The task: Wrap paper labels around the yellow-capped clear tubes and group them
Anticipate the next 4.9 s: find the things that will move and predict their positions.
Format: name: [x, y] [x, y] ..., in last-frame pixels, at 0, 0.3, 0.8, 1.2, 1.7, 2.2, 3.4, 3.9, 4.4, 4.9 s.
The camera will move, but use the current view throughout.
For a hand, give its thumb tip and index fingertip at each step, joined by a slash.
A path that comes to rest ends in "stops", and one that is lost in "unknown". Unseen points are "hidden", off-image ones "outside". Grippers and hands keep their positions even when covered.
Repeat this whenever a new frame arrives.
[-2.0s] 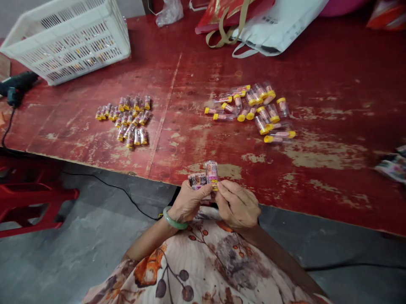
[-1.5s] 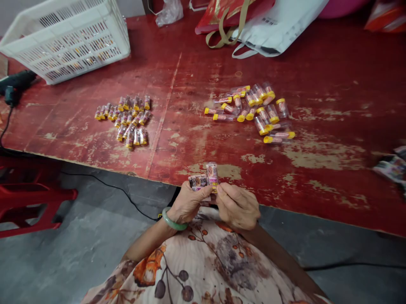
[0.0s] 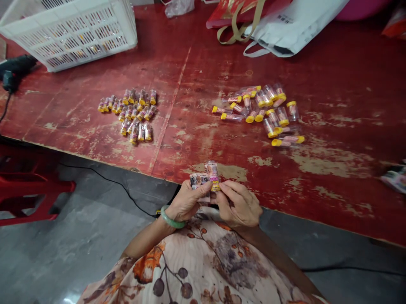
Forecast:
stack of printed labels: [199, 180] [200, 180] [193, 176] [195, 178] [197, 181] [197, 180] [114, 135] [117, 135] [140, 165] [182, 179]
yellow-capped clear tube: [213, 176] [215, 175] [206, 172] [210, 174] [212, 176] [212, 176] [121, 131] [124, 130] [127, 136] [127, 136]
yellow-capped clear tube: [282, 143] [282, 143] [282, 143] [282, 143] [282, 143] [282, 143] [282, 143] [282, 140] [268, 178] [218, 196]
left hand: [213, 183]/[215, 183] [215, 184]/[215, 185] [209, 178]/[212, 179] [212, 181]/[214, 179] [216, 184]/[216, 181] [212, 182]/[214, 181] [122, 136]/[121, 145] [130, 137]/[125, 142] [147, 158]/[145, 157] [200, 185]/[195, 179]
right hand: [220, 189]/[220, 187] [222, 188]/[220, 188] [222, 188]/[222, 187] [220, 188]/[221, 181] [220, 188]/[219, 185] [220, 190]/[218, 185] [251, 178]/[249, 177] [287, 142]/[276, 136] [277, 168]/[263, 163] [201, 189]/[202, 186]

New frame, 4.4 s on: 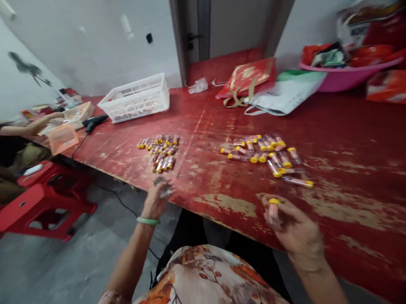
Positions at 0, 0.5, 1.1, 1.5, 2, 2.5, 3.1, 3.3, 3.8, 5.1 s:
stack of printed labels: [162, 186] [192, 199] [205, 200] [204, 194] [204, 193] [205, 195] [206, 198] [205, 199] [205, 199] [206, 203]
yellow-capped clear tube: [273, 212] [220, 219] [229, 204] [238, 204] [228, 208] [234, 217] [236, 216] [243, 213] [235, 214] [217, 201]
left hand: [168, 181]/[166, 181] [206, 204]/[203, 202] [218, 205]/[218, 204] [214, 196]/[213, 197] [215, 194]/[212, 196] [214, 195]/[212, 197] [211, 194]/[210, 196] [209, 192]/[207, 194] [211, 193]/[210, 197] [222, 210]/[221, 207]
right hand: [277, 202]/[266, 197] [207, 209]/[208, 208] [217, 198]/[219, 202] [240, 199]/[235, 199] [232, 219]/[235, 211] [235, 214]/[235, 214] [235, 210]/[235, 214] [246, 213]/[247, 210] [237, 219]/[241, 212] [228, 215]/[223, 205]

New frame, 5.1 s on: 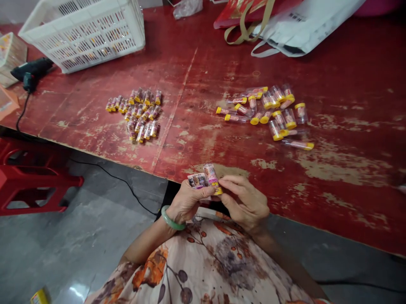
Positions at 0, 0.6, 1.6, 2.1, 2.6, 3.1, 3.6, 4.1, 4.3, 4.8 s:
stack of printed labels: [197, 180] [198, 182] [147, 170] [132, 164] [119, 159] [187, 167] [194, 168] [194, 169] [197, 170] [192, 169]
yellow-capped clear tube: [213, 179] [214, 180] [156, 164] [138, 146] [124, 132] stops
yellow-capped clear tube: [275, 130] [275, 130] [275, 130] [275, 130] [279, 127] [219, 193] [222, 189] [230, 195] [232, 194] [221, 188]
left hand: [217, 189]/[215, 182] [219, 192]/[217, 184] [163, 168]/[164, 169] unknown
right hand: [223, 192]/[219, 183] [223, 193]/[217, 188] [212, 191]/[210, 184] [271, 149]/[267, 148] [273, 133]/[275, 129] [208, 182]/[209, 179] [212, 177]/[214, 182] [231, 200]/[230, 191] [230, 197]/[233, 190] [221, 198]/[222, 194]

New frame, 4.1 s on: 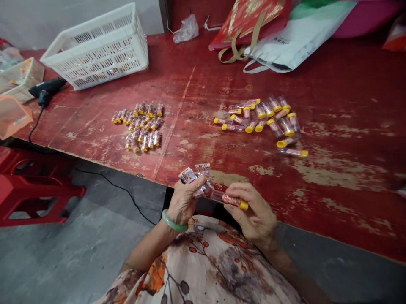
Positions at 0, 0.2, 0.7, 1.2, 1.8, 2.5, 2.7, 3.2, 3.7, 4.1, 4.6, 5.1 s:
stack of printed labels: [193, 175] [197, 176] [192, 175] [202, 171] [205, 184] [206, 186] [206, 187] [205, 189] [197, 186] [116, 153] [126, 146] [128, 145]
yellow-capped clear tube: [228, 199] [231, 199] [227, 193] [238, 192] [227, 186] [224, 187] [225, 187] [222, 189] [206, 187] [119, 148] [125, 142] [122, 140]
left hand: [207, 176]/[202, 174] [210, 177]/[207, 174] [207, 176]/[201, 175] [217, 177]/[211, 176] [225, 190]/[222, 183] [226, 194]/[224, 189] [226, 195]/[225, 189] [227, 198]/[225, 191] [213, 192]/[214, 186] [129, 151]/[127, 154] [136, 146]/[133, 149] unknown
right hand: [230, 204]/[228, 195] [229, 201]/[231, 194] [220, 203]/[220, 197] [221, 196]/[220, 193] [227, 197]/[228, 187] [233, 201]/[228, 191] [233, 203]/[228, 193] [232, 204]/[228, 195] [218, 201]/[214, 193] [218, 197]/[217, 195] stops

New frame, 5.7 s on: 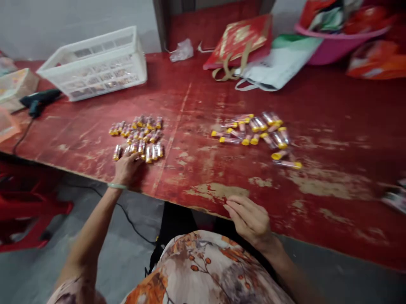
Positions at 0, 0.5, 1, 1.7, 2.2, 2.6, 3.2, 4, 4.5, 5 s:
stack of printed labels: [132, 155] [133, 155] [176, 188] [201, 188] [198, 187] [198, 188] [201, 190] stops
yellow-capped clear tube: [288, 164] [296, 167] [245, 199] [236, 199] [237, 217] [237, 221] [231, 219] [232, 216] [232, 215] [223, 210]
left hand: [144, 158]/[144, 153] [140, 159]/[140, 156] [184, 187]/[184, 185] [216, 195]/[213, 192] [215, 193]/[209, 189] [213, 193]/[206, 189] [215, 193]/[214, 190] [213, 194]/[213, 193] [215, 196]/[213, 196] [216, 200]/[213, 198]
right hand: [232, 206]/[228, 207] [290, 166]/[288, 162] [246, 194]/[236, 192] [219, 198]/[224, 197] [234, 221]/[233, 207] [235, 224]/[237, 217] [226, 221]/[222, 221] [226, 215]/[228, 210] [227, 215]/[229, 209] [217, 218]/[223, 203]

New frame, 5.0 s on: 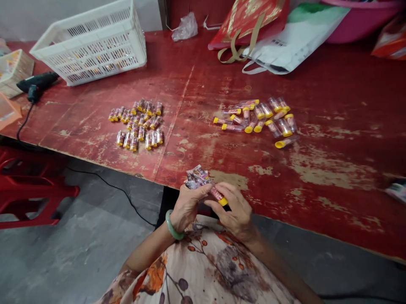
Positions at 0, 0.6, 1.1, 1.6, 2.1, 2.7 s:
yellow-capped clear tube: [217, 194] [217, 191] [209, 185] [216, 187] [216, 186] [212, 185]
left hand: [211, 185]/[209, 184] [219, 195]/[216, 189] [207, 178]/[203, 176] [214, 188]/[210, 180] stops
right hand: [212, 202]/[217, 188] [221, 201]/[222, 190] [214, 203]/[211, 194] [223, 200]/[222, 197] [223, 199]/[221, 200] [220, 198]/[219, 199]

